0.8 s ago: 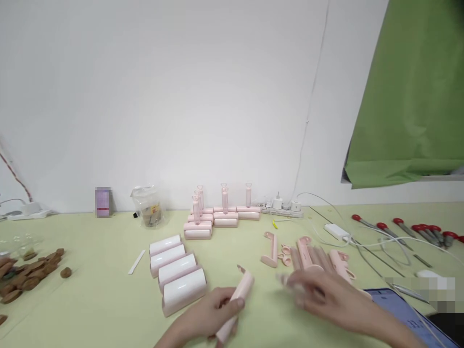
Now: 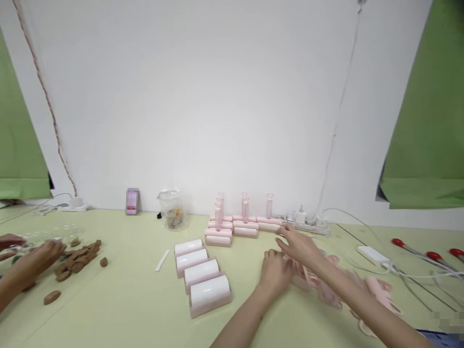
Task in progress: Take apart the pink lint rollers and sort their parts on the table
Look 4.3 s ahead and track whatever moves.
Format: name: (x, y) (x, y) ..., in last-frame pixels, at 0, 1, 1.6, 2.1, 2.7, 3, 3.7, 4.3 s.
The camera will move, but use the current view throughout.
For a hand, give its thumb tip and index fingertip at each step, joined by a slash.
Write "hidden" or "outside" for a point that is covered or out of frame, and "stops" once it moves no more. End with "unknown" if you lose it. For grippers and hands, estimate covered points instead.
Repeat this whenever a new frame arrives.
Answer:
metal screwdriver: hidden hidden hidden (322, 314) (312, 296) hidden hidden (329, 266)
pink lint roller frame: (218, 232) (263, 292) (265, 265) (241, 295) (248, 301) (253, 303) (261, 319) (250, 311)
white adhesive roll: (218, 240) (258, 305) (241, 299) (228, 295) (234, 301) (237, 306) (243, 318) (235, 314)
translucent pink roller cover: hidden (261, 311) (268, 287) stops
translucent pink handle tube: (218, 217) (266, 273) (325, 268) (267, 283) (276, 293) (283, 307) (282, 309) (281, 310)
pink heart-loop cap: hidden (267, 252) (375, 269) (296, 279) (310, 297) (314, 308) (322, 330) (301, 286)
left hand: (292, 262)/(289, 258) (251, 310)/(235, 258) (259, 295)/(239, 257) (241, 281)/(243, 288) (248, 288)/(246, 291) (234, 298)/(254, 287) (240, 317)/(261, 329) (239, 291)/(263, 304)
right hand: (279, 236)/(277, 236) (271, 316)/(270, 286) (306, 269)/(299, 262) (307, 279)/(298, 283) (303, 295)/(292, 281) (300, 293)/(317, 320) (317, 305)/(326, 325) (315, 264)/(327, 275)

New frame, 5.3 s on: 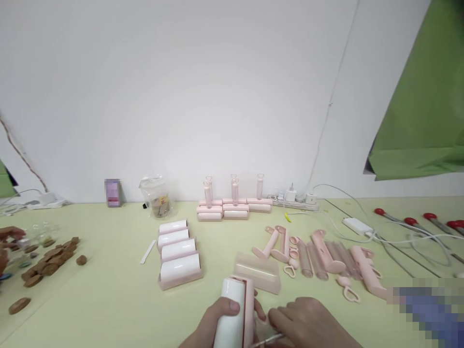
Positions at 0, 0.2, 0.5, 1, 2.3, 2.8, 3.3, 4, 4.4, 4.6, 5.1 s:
metal screwdriver: (270, 339) (282, 330) (301, 315) (333, 291) (262, 288) (253, 293) (246, 290) (245, 299) (273, 285) stops
pink lint roller frame: (249, 311) (240, 311) (226, 310) (201, 308) (248, 323) (246, 324) (240, 334) (236, 329) (233, 326) stops
white adhesive roll: (231, 312) (221, 310) (207, 308) (183, 303) (236, 309) (232, 312) (224, 309) (223, 299) (228, 272) (238, 265) (238, 271)
translucent pink handle tube: hidden hidden hidden (312, 273) (301, 258) stops

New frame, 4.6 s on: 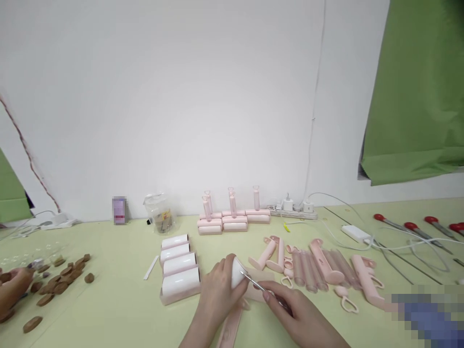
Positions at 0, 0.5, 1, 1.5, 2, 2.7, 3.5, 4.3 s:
metal screwdriver: (265, 292) (268, 295) (278, 280) (298, 258) (267, 243) (289, 260) (317, 284) (297, 306)
white adhesive roll: (235, 276) (236, 282) (222, 271) (251, 248) (260, 265) (257, 262) (262, 276) (178, 314)
translucent pink roller cover: (257, 285) (257, 285) (257, 285) (257, 285) (257, 285) (257, 285) (261, 291) (180, 328)
left hand: (241, 277)/(236, 259) (242, 286)/(238, 266) (229, 276)/(223, 256) (262, 256)/(254, 237) (270, 270)/(260, 253) (271, 269)/(258, 255) (273, 294)/(271, 265) (179, 327)/(191, 297)
right hand: (264, 292)/(251, 286) (264, 295)/(256, 305) (276, 279)/(272, 279) (299, 260)/(292, 253) (261, 243)/(258, 243) (257, 242)/(254, 252) (303, 249)/(294, 242) (249, 310)/(247, 304)

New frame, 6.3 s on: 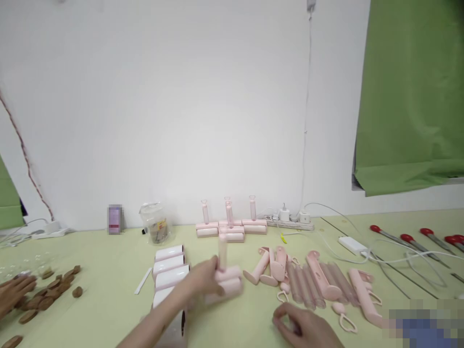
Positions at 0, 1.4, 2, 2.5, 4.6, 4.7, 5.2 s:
pink lint roller frame: (225, 276) (226, 328) (219, 322) (216, 322) (188, 334) (202, 322) (239, 339)
white adhesive roll: (225, 288) (212, 334) (204, 327) (202, 326) (169, 346) (187, 327) (228, 340)
translucent pink roller cover: (224, 295) (237, 291) stops
translucent pink handle tube: (223, 254) (261, 325) (260, 336) (253, 345) outside (305, 285) hidden
pink heart-loop cap: (223, 236) (297, 323) (299, 328) (352, 316) hidden hidden hidden
left hand: (221, 295)/(219, 273) (233, 306)/(235, 305) (203, 347)/(231, 314) (204, 328)/(228, 322) outside/(222, 315) (192, 330)/(223, 309) (245, 320)/(243, 312)
right hand: (278, 312)/(274, 310) (291, 302)/(288, 297) (280, 310)/outside (328, 284)/(333, 310) (319, 335)/outside (319, 312)/(326, 316) (296, 262)/(296, 259)

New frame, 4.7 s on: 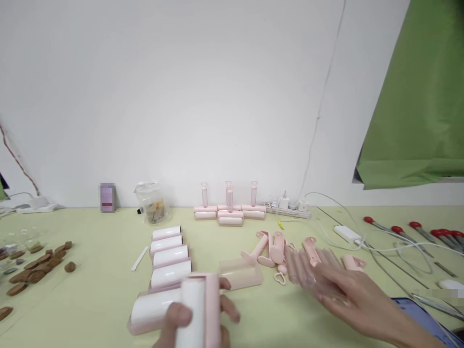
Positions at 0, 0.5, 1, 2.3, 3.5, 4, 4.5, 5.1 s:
metal screwdriver: hidden hidden (279, 301) hidden (270, 324) (269, 323) (262, 266) (273, 232)
pink lint roller frame: (212, 309) (245, 323) (245, 332) (246, 333) (242, 344) stops
white adhesive roll: (191, 311) (231, 319) (234, 325) (231, 318) (232, 305) (231, 304) (225, 274) (256, 253)
translucent pink handle tube: (308, 271) hidden hidden (297, 236) stops
left hand: (194, 313)/(226, 292) (245, 302)/(242, 293) (249, 326)/(249, 304) (247, 323)/(242, 296) (242, 311)/(237, 286) (241, 310)/(236, 284) (232, 277)/(224, 271) (267, 261)/(257, 244)
right hand: (318, 295)/(324, 299) (295, 248)/(294, 246) (290, 289)/(285, 298) unknown

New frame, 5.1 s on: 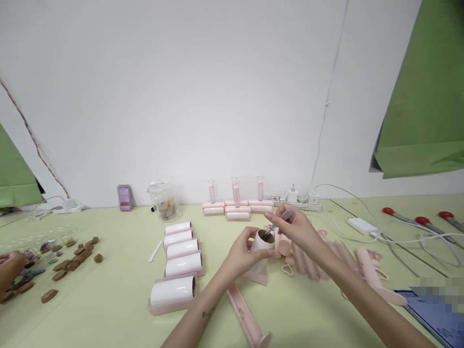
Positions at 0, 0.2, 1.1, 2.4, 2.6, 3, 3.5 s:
metal screwdriver: (277, 223) (271, 224) (305, 213) (371, 270) hidden hidden hidden
white adhesive roll: (262, 244) (259, 248) (254, 268) (203, 224) stops
translucent pink roller cover: (256, 272) (256, 272) (254, 282) (203, 230) stops
pink lint roller: (238, 209) (238, 209) (238, 209) (238, 209) (238, 209) (235, 210) (239, 254)
left hand: (272, 251)/(263, 235) (271, 250)/(259, 234) (263, 286)/(267, 254) (238, 310)/(249, 311) unknown
right hand: (266, 213)/(276, 223) (267, 216)/(268, 223) (314, 198)/(305, 201) (309, 260)/(316, 269) (314, 263)/(307, 252) (238, 213)/(239, 208) (249, 268)/(242, 252)

